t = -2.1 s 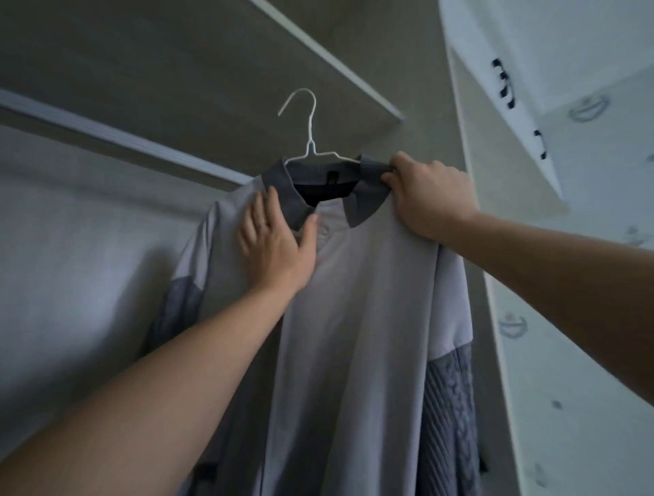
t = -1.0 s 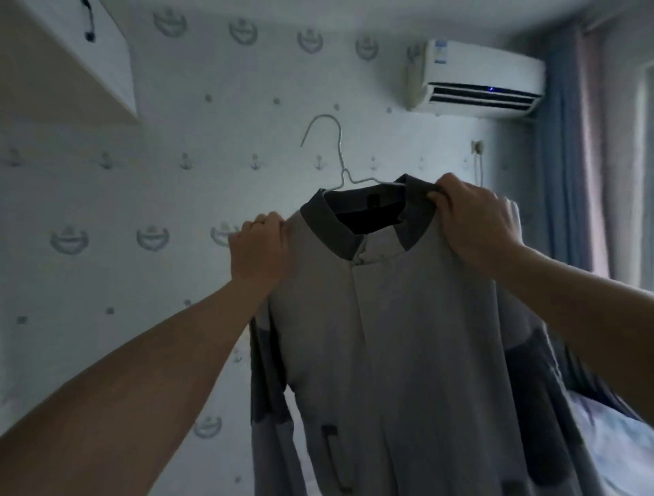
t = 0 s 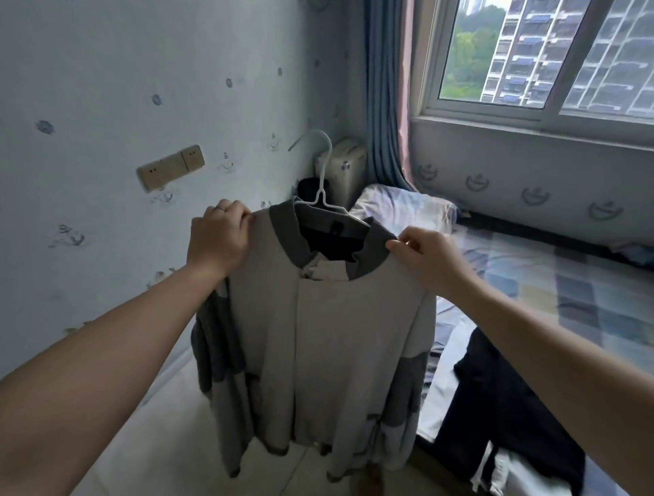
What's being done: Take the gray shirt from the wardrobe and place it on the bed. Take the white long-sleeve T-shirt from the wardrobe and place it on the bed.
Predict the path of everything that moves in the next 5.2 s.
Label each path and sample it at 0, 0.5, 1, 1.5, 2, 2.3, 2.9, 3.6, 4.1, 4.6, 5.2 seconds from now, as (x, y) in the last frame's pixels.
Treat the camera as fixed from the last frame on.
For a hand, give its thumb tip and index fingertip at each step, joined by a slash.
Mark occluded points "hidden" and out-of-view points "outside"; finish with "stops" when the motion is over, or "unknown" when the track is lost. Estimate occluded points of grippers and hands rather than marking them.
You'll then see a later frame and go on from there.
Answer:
gray jacket with dark collar on hanger: (317, 343) (342, 307) (343, 309) (338, 330) (345, 334) (345, 334) (345, 334) (345, 334) hidden hidden hidden
left hand: (245, 214)/(241, 219) (301, 206)/(300, 210) (322, 213)/(321, 217) (337, 234)/(335, 237) (348, 254)/(346, 248) (353, 250)/(353, 243) (391, 240)/(399, 232) (616, 479)/outside unknown
right hand: (388, 243)/(397, 253) (394, 230)/(395, 234) (389, 232)/(390, 235) (392, 250)/(393, 254) (384, 257)/(396, 254) (376, 252)/(391, 248) (410, 248)/(437, 244) outside unknown

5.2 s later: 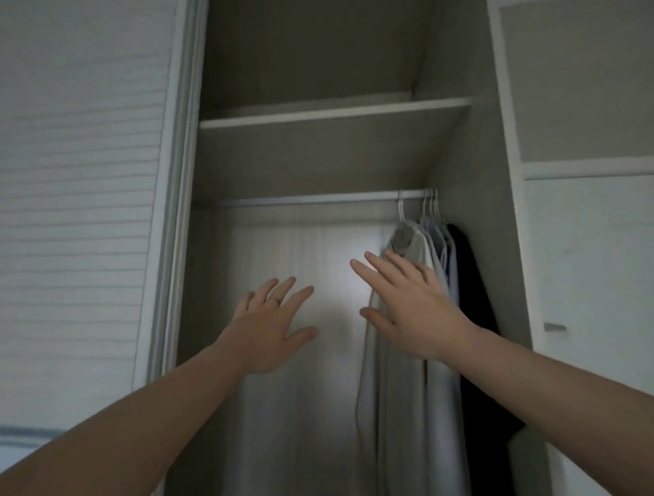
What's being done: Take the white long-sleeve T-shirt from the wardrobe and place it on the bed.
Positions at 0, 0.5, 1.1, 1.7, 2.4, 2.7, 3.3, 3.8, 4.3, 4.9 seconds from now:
white long-sleeve T-shirt with red label on hanger: (401, 378) (403, 324) (428, 319) (424, 323) (419, 321) (408, 315) (443, 319) outside hidden hidden
left hand: (316, 325)/(310, 282) (359, 267)/(352, 246) (397, 275)/(396, 256) (395, 268)/(397, 252) (391, 268)/(391, 254) (383, 266)/(379, 248) (365, 234)/(350, 221) (565, 216)/(577, 231) unknown
right hand: (361, 307)/(355, 258) (393, 235)/(396, 223) (406, 240)/(415, 235) (388, 228)/(397, 229) (389, 229)/(397, 230) (383, 214)/(394, 214) (426, 178)/(446, 181) unknown

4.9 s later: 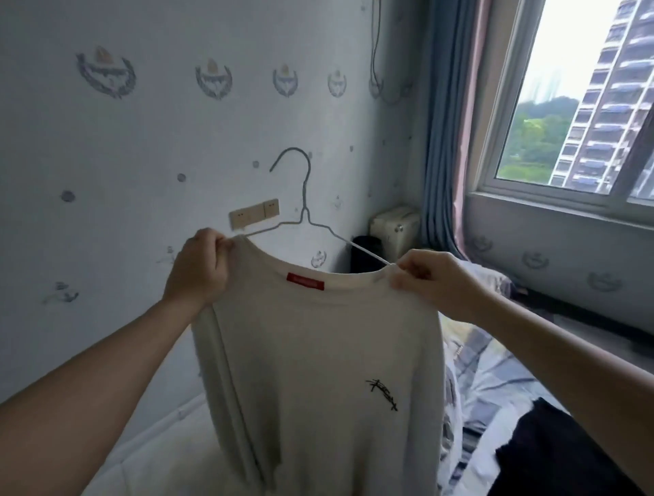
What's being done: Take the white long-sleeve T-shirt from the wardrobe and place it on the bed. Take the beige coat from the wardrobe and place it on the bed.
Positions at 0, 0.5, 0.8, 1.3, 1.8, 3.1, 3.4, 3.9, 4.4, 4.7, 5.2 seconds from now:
white long-sleeve T-shirt with red label on hanger: (327, 389) (341, 333) (372, 310) (384, 312) (381, 334) (397, 329) (397, 329) (397, 329) hidden hidden hidden
left hand: (223, 240)/(223, 248) (304, 234)/(300, 238) (344, 236)/(341, 239) (375, 255)/(373, 257) (379, 285)/(376, 289) (429, 301)/(438, 295) (470, 339)/(490, 333) outside unknown
right hand: (391, 279)/(394, 280) (407, 286)/(408, 284) (433, 277)/(433, 274) (443, 288)/(446, 290) (437, 311)/(436, 313) (444, 316)/(467, 317) (480, 369)/(517, 377) outside unknown

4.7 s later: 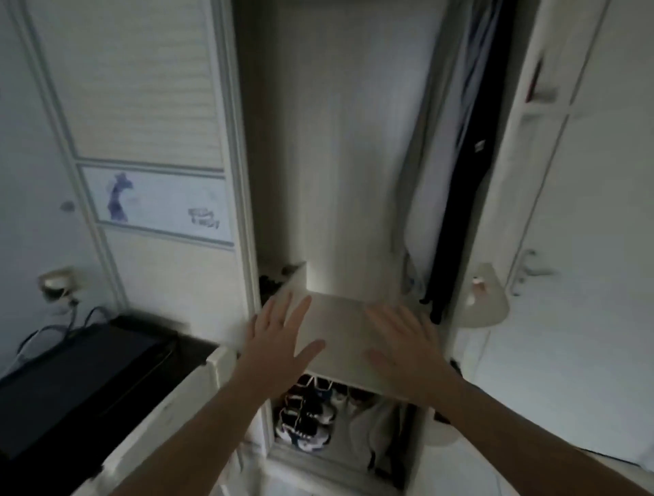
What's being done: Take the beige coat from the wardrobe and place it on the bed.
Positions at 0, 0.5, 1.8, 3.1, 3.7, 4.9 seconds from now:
thin beige zip coat on hanger: (434, 153) (434, 153) (444, 100) (462, 85) outside hidden
left hand: (324, 338)/(307, 293) (365, 159)/(364, 117) (441, 45)/(444, 24) (434, 20)/(429, 3) outside unknown
right hand: (366, 344)/(368, 301) (413, 155)/(416, 105) (439, 6)/outside outside outside unknown

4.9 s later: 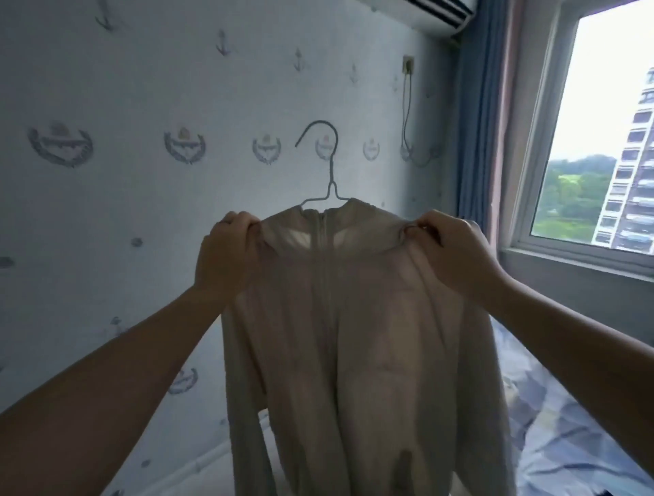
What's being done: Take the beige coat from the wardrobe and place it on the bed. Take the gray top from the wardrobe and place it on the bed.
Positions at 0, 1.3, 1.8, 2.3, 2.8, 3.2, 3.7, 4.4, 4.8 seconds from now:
thin beige zip coat on hanger: (358, 363) (412, 361) (407, 382) (422, 417) (422, 417) (422, 417) (422, 417) hidden hidden
left hand: (249, 223)/(254, 229) (395, 302)/(395, 306) (402, 329)/(403, 332) (413, 366)/(414, 363) (426, 359)/(428, 356) (457, 357)/(466, 354) (517, 424)/(539, 422) unknown
right hand: (414, 226)/(414, 233) (469, 339)/(465, 338) (464, 359)/(461, 360) (450, 382)/(461, 387) (456, 368)/(473, 370) (481, 371)/(506, 373) (541, 470)/(589, 490) unknown

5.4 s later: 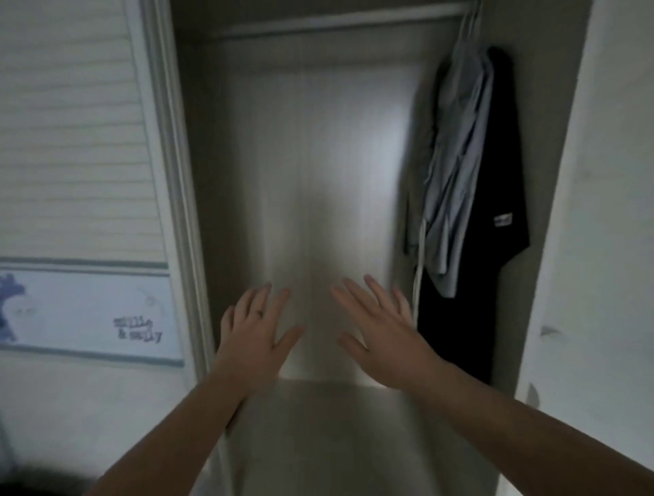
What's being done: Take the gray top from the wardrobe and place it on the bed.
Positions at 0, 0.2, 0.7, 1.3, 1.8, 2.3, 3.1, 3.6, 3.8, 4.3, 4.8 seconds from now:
gray drawstring garment on hanger: (447, 174) (447, 174) (447, 174) (448, 152) (439, 150) (433, 151) (430, 149) outside outside hidden hidden
left hand: (301, 321)/(286, 285) (328, 242)/(320, 210) (395, 144)/(391, 116) (439, 122)/(439, 95) (429, 106)/(438, 86) (421, 113)/(432, 92) (389, 70)/(384, 55) outside outside unknown
right hand: (336, 330)/(334, 283) (362, 238)/(361, 196) (418, 93)/(422, 49) (448, 73)/(461, 64) (449, 59)/(447, 68) (435, 45)/(446, 56) outside outside unknown

